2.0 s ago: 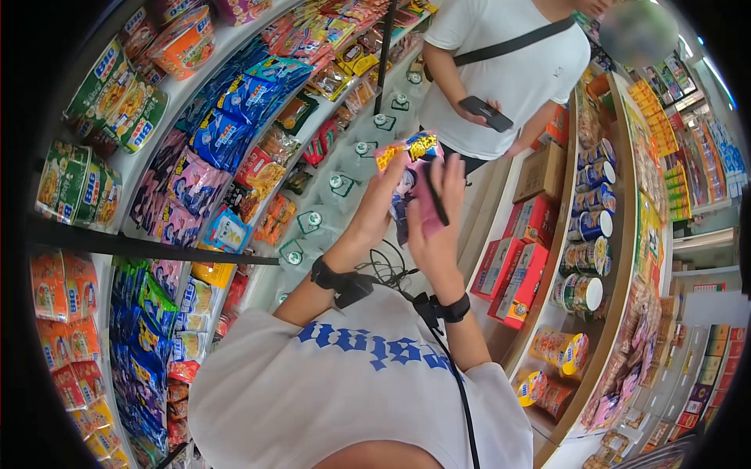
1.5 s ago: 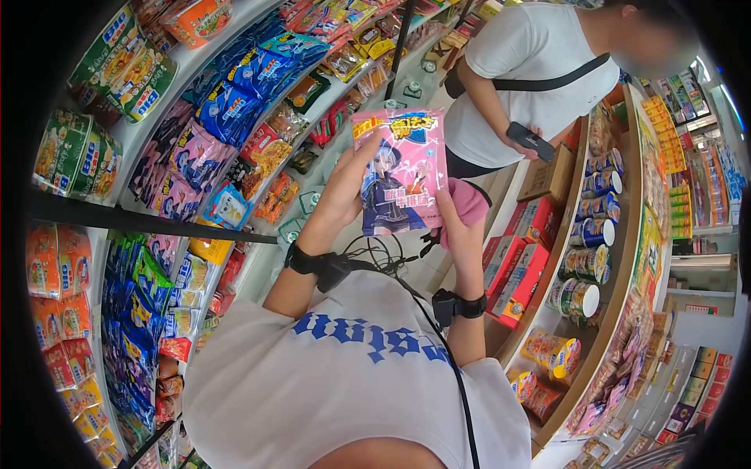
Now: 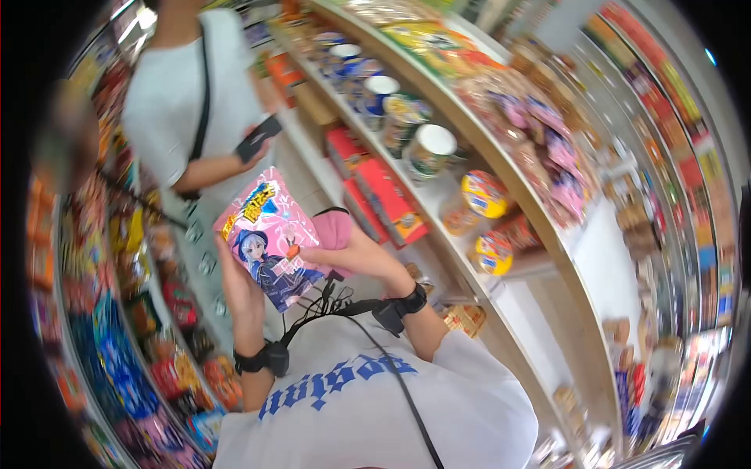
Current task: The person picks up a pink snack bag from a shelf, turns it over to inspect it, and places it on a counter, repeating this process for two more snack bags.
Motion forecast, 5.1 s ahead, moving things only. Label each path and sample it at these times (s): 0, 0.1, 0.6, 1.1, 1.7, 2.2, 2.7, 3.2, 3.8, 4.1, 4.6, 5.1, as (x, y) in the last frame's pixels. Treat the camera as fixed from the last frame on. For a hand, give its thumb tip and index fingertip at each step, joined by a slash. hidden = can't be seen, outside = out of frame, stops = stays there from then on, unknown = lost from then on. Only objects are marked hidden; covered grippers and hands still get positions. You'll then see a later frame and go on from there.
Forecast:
pink snack bag: (271, 237) (331, 183) (585, 183) (573, 182) stops
pink snack bag: (162, 433) (162, 433) (162, 433) (162, 433) (162, 433) (162, 433) (160, 433) (162, 437) (160, 349) (187, 350) (225, 298) (239, 311)
pink cloth with black trim: (333, 230) (399, 203) (564, 189) (545, 196) (313, 183) (185, 271) (175, 313) (191, 287) (169, 334) (194, 326) (198, 283) (223, 261)
left hand: (215, 236)/(239, 216) (251, 219)/(283, 204) (256, 224)/(271, 214) (241, 242)/(256, 233) (173, 406)/(173, 392) outside (171, 444)/(179, 451) (175, 456)/(176, 459) (166, 396)/(155, 393) (149, 363)/(151, 349) (223, 289)/(219, 268) (227, 282)/(228, 271)
right hand: (309, 250)/(311, 244) (368, 205)/(367, 205) (590, 180)/(582, 180) (563, 189)/(559, 182) (310, 176)/(305, 171) (183, 273)/(181, 271) (169, 312)/(169, 302) (185, 282)/(183, 279) (163, 347)/(160, 342) (193, 350)/(186, 340) (196, 282)/(181, 262) (212, 272)/(206, 261)

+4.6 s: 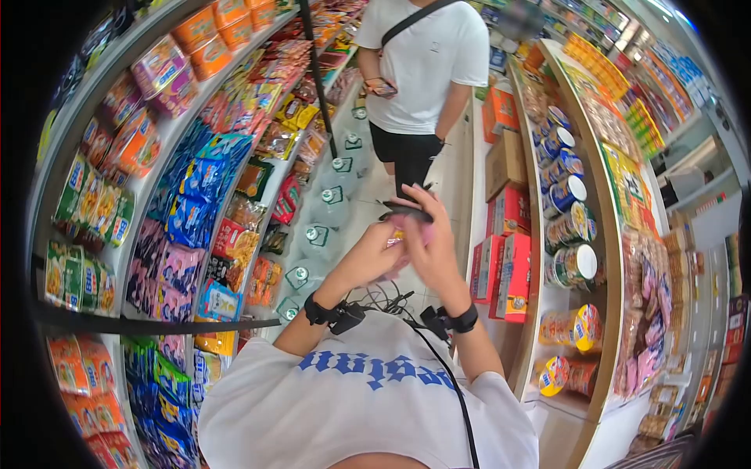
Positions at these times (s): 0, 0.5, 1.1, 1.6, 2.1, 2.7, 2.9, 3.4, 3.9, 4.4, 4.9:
pink snack bag: (395, 244) (395, 262) (304, 242) (337, 229) (434, 224) (537, 230) (514, 229) (470, 225) (644, 278) (665, 293) hidden
pink cloth with black trim: (410, 218) (437, 222) (302, 213) (383, 215) (470, 217) (547, 260) (537, 253) (550, 283) (618, 314) (657, 305) (468, 231)
left hand: (412, 239)/(418, 221) (421, 238)/(423, 230) (269, 210)/(292, 204) (309, 201)/(293, 187) (438, 221)/(440, 214) (536, 239)/(538, 230) (506, 209)/(516, 210) (471, 188)/(473, 187) (492, 218)/(494, 216) (419, 214)/(426, 215) (262, 237)/(274, 229)
right hand: (410, 216)/(408, 191) (419, 220)/(422, 209) (294, 247)/(281, 215) (357, 218)/(362, 199) (451, 226)/(472, 199) (517, 277)/(548, 246) (530, 259)/(557, 239) (553, 272)/(556, 258) (630, 298)/(624, 301) (670, 308)/(659, 318) (481, 217)/(469, 207)

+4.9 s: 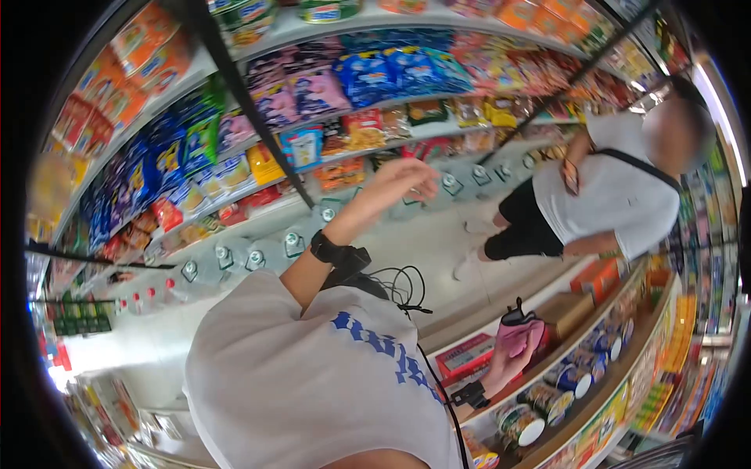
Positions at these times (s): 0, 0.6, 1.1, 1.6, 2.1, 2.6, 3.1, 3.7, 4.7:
pink snack bag: (319, 91) (319, 91) (291, 104) (384, 156) (457, 221) (487, 274) (507, 239) (472, 246) (479, 245)
pink cloth with black trim: (519, 334) (456, 214) (432, 206) (413, 185) (488, 208) (539, 294) (516, 276) (519, 264) (512, 274)
left hand: (427, 171)/(437, 176) (295, 101)/(285, 109) (275, 114)/(271, 115) (349, 141)/(356, 128) (469, 226)/(484, 189) (497, 280)/(515, 257) (510, 256)/(521, 212) (497, 225)/(506, 214) (498, 213)/(504, 221)
right hand: (537, 337)/(537, 322) (468, 208)/(466, 196) (445, 197)/(442, 188) (401, 177)/(397, 171) (461, 221)/(488, 190) (556, 298)/(544, 273) (498, 259)/(520, 247) (513, 251)/(515, 235) (507, 262)/(491, 273)

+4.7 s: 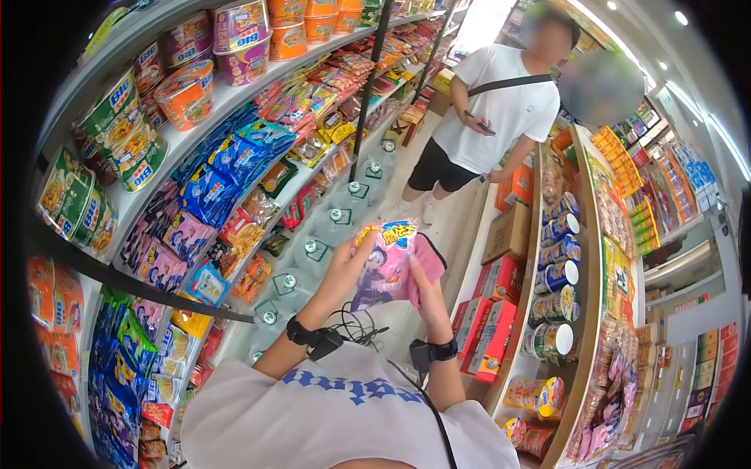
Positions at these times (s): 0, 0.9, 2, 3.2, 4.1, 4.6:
pink snack bag: (385, 263) (461, 286) (483, 247) (625, 324) hidden hidden
pink cloth with black trim: (426, 263) (468, 287) (495, 270) (581, 360) (547, 285) (476, 231)
left hand: (375, 235)/(386, 233) (451, 267)/(450, 269) (450, 217)/(453, 219) (470, 183)/(446, 157) (394, 219)/(355, 209) (243, 215)/(242, 199)
right hand: (415, 258)/(410, 275) (458, 279)/(446, 278) (493, 264)/(486, 265) (594, 354)/(588, 357) (562, 284)/(556, 279) (482, 230)/(483, 216)

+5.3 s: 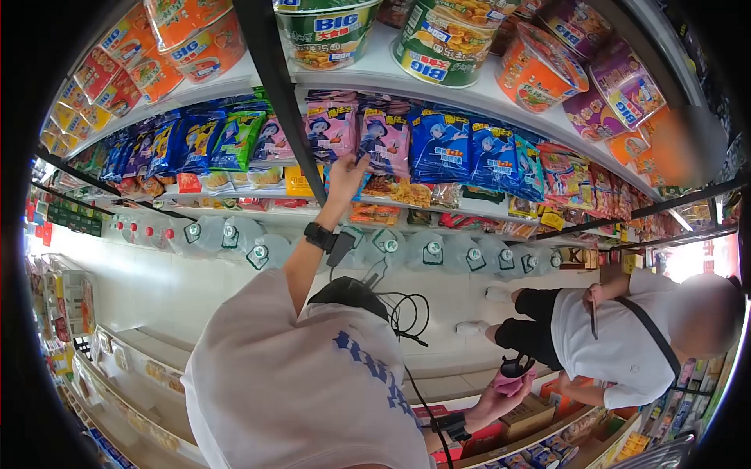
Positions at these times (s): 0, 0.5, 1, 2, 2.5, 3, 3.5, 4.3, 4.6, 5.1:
pink snack bag: (384, 142) (432, 204) (501, 366) (496, 461) (495, 436) (508, 435) (526, 408) (530, 376) (496, 381) (505, 394)
pink cloth with black trim: (513, 375) (516, 327) (527, 389) outside outside (525, 449) (534, 412) (541, 396) (521, 383) (511, 417)
left hand: (367, 157)/(361, 170) (404, 225)/(403, 232) (516, 350)/(525, 325) (528, 446)/(525, 448) (517, 443)/(524, 436) (543, 432)/(547, 422) (528, 422)/(540, 404) (521, 388)/(532, 361) (527, 389)/(529, 373) (537, 386)/(538, 377)
right hand: (531, 380)/(533, 368) (532, 336)/(518, 328) (516, 382)/(527, 363) outside outside (521, 446)/(527, 436) (526, 415)/(545, 397) (523, 389)/(537, 383) (505, 386)/(530, 373) (507, 414)/(507, 400)

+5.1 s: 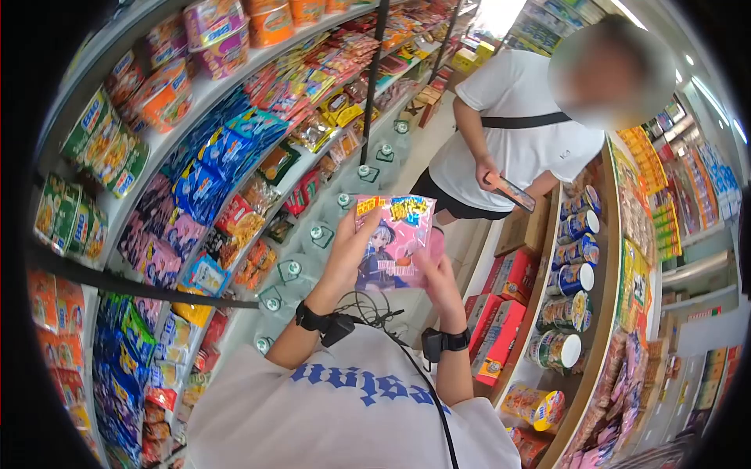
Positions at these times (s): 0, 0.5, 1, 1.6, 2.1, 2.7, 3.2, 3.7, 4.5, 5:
pink snack bag: (393, 242) (417, 220) (358, 231) (435, 247) (578, 320) hidden hidden hidden hidden hidden
pink snack bag: (160, 263) (160, 263) (160, 263) (160, 263) (160, 263) (160, 263) (160, 263) (160, 263) (163, 262) (235, 215)
pink cloth with black trim: (433, 246) (417, 234) (398, 246) (463, 242) (560, 361) (569, 306) (455, 248) (368, 237) (341, 244) (363, 235)
left hand: (376, 207)/(381, 200) (428, 231)/(429, 212) (345, 203)/(357, 201) (434, 230)/(437, 236) (546, 286)/(540, 293) (487, 245)/(487, 249) (241, 248)/(252, 241) (172, 252)/(151, 252) (177, 264)/(172, 247) (240, 267)/(237, 226)
right hand: (420, 249)/(411, 242) (404, 261)/(414, 223) (383, 248)/(382, 233) (452, 263)/(465, 242) (570, 353)/(563, 348) (582, 301)/(581, 294) (465, 245)/(458, 237) (368, 226)/(363, 218) (342, 231)/(336, 221) (376, 227)/(358, 224)

